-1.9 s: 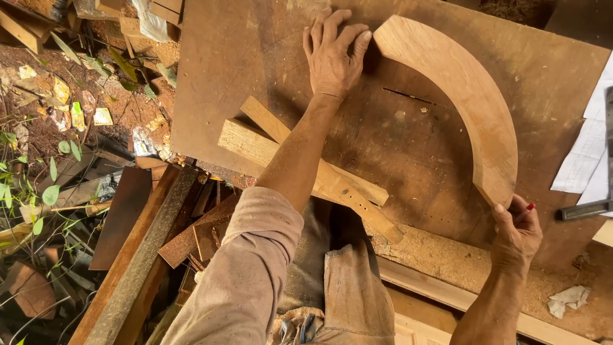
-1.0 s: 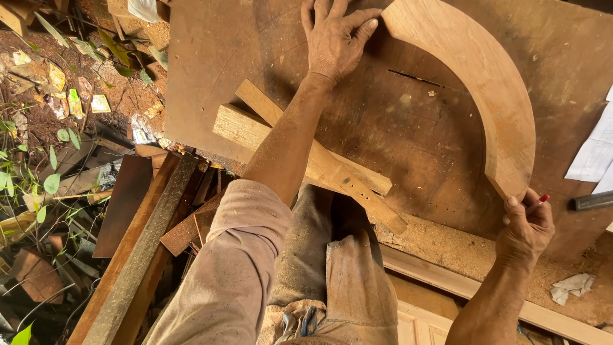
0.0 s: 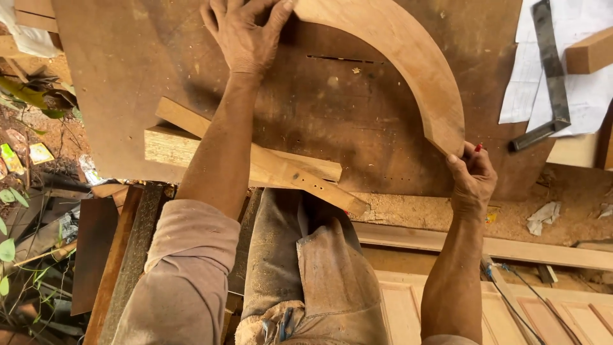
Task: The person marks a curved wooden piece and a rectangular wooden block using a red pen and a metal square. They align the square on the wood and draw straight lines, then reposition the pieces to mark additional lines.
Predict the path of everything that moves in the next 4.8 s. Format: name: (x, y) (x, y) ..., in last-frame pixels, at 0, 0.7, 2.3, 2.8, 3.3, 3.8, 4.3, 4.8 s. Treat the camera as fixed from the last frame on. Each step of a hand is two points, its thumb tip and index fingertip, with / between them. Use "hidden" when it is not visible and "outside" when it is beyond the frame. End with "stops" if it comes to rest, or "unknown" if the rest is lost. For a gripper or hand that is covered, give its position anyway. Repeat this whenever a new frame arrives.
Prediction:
curved wooden piece: (410, 48) (411, 46) (411, 43) (410, 43) (395, 37) (390, 33) (403, 33) (411, 38)
left hand: (293, 5)/(282, 1) (292, 4)/(276, 15) unknown

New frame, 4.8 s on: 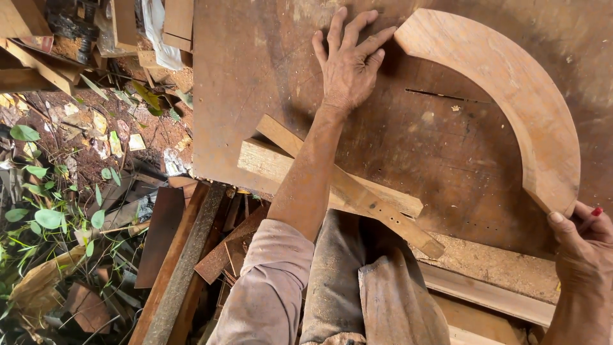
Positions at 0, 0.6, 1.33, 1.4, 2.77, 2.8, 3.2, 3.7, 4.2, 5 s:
curved wooden piece: (522, 84) (518, 84) (512, 89) (510, 90) (505, 85) (505, 87) (523, 91) (527, 106) stops
red pen: (590, 218) (584, 219) (582, 217) (584, 216) (590, 213) (590, 214) (600, 241) (589, 256) (576, 251) (577, 250)
left hand: (380, 52)/(393, 32) (379, 49)/(391, 32) (405, 38)/(392, 35) (409, 38)/(392, 36) (411, 35)/(394, 34) (411, 35)/(394, 34) (400, 34)/(384, 26) (422, 42)/(377, 5) (413, 39)/(374, 1) (412, 39)/outside
right hand: (556, 214)/(562, 194) (553, 213)/(559, 201) (549, 212)/(562, 202) (549, 212)/(561, 202) (557, 209)/(568, 197) (557, 209)/(568, 197) (601, 218)/(606, 211) (579, 229)/(580, 225) (563, 222)/(573, 222) (568, 221)/(576, 223)

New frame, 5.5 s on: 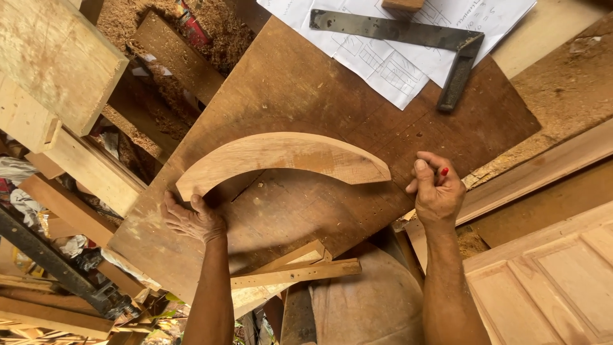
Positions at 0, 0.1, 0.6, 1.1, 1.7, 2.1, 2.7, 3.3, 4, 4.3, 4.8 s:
red pen: (442, 176) (441, 176) (447, 174) (464, 184) (429, 321) (392, 285) (419, 276) (511, 233) (416, 149) (412, 145) (411, 143)
left hand: (195, 197)/(167, 193) (195, 196)/(167, 193) (199, 195)/(167, 195) (203, 195)/(172, 199) (194, 196)/(172, 193) (189, 185)/(166, 187) (193, 186)/(165, 189) (179, 208)/(155, 205) (237, 117)/(196, 116) (237, 118)/(203, 114) (234, 115)/(202, 111)
right hand: (421, 162)/(420, 156) (420, 163)/(419, 157) (424, 163)/(422, 157) (443, 170)/(440, 164) (439, 303)/(426, 298) (392, 279)/(388, 283) (412, 264)/(407, 271) (486, 218)/(495, 211) (383, 148)/(389, 145) (381, 144)/(385, 141) (379, 142)/(381, 139)

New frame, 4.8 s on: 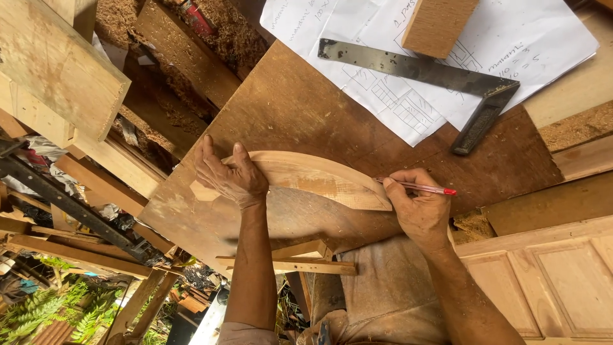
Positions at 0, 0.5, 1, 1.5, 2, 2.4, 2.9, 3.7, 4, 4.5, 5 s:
curved wooden piece: (304, 172) (304, 172) (304, 172) (275, 163) (274, 160) (272, 167) (282, 166) (272, 164) (275, 172) (277, 179) (282, 180)
red pen: (419, 187) (424, 188) (441, 196) (350, 193) (342, 196) (337, 205) (344, 199) (339, 192) (355, 206) (399, 228) (403, 231)
left hand: (238, 143)/(208, 135) (240, 148)/(205, 142) (225, 168)/(195, 163) (175, 225)/(164, 219) (193, 211)/(176, 207) (185, 211)/(173, 209) (180, 211)/(168, 207) (185, 202)/(174, 199) (188, 216)/(174, 204) (203, 215)/(184, 199) (205, 214)/(184, 203)
right hand: (385, 180)/(389, 176) (386, 183)/(390, 178) (409, 188)/(404, 183) (333, 205)/(346, 185) (327, 203)/(341, 191) (322, 212)/(336, 199) (325, 208)/(344, 192) (324, 204)/(338, 190) (340, 210)/(352, 202) (380, 228)/(387, 213) (379, 229)/(385, 214)

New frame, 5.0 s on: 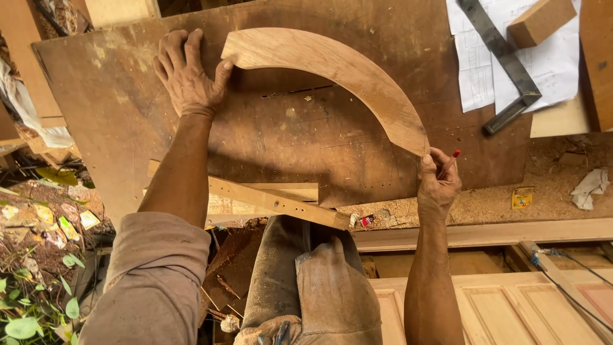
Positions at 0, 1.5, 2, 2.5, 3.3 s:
curved wooden piece: (354, 72) (342, 65) (338, 61) stops
left hand: (230, 57)/(199, 32) (218, 62)/(220, 63) (217, 59)/(215, 74) (213, 62)/(221, 68) (213, 59)/(203, 81)

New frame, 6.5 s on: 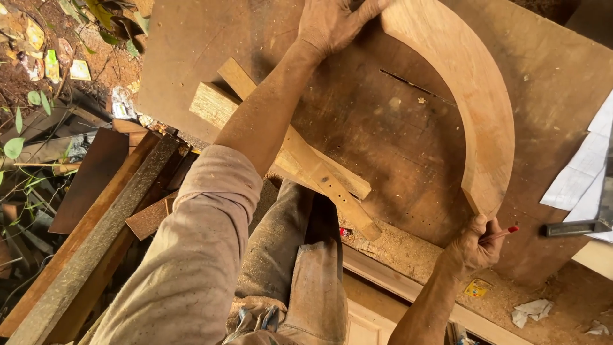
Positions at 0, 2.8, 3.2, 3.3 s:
curved wooden piece: (474, 81) (454, 72) (461, 71) (461, 71)
red pen: (498, 235) (516, 252) (446, 132) (419, 115)
left hand: outside/(352, 10) outside outside (385, 1)/outside
right hand: (485, 218)/(487, 211) (508, 238)/(499, 230) (424, 125)/(413, 125) (407, 102)/(411, 104)

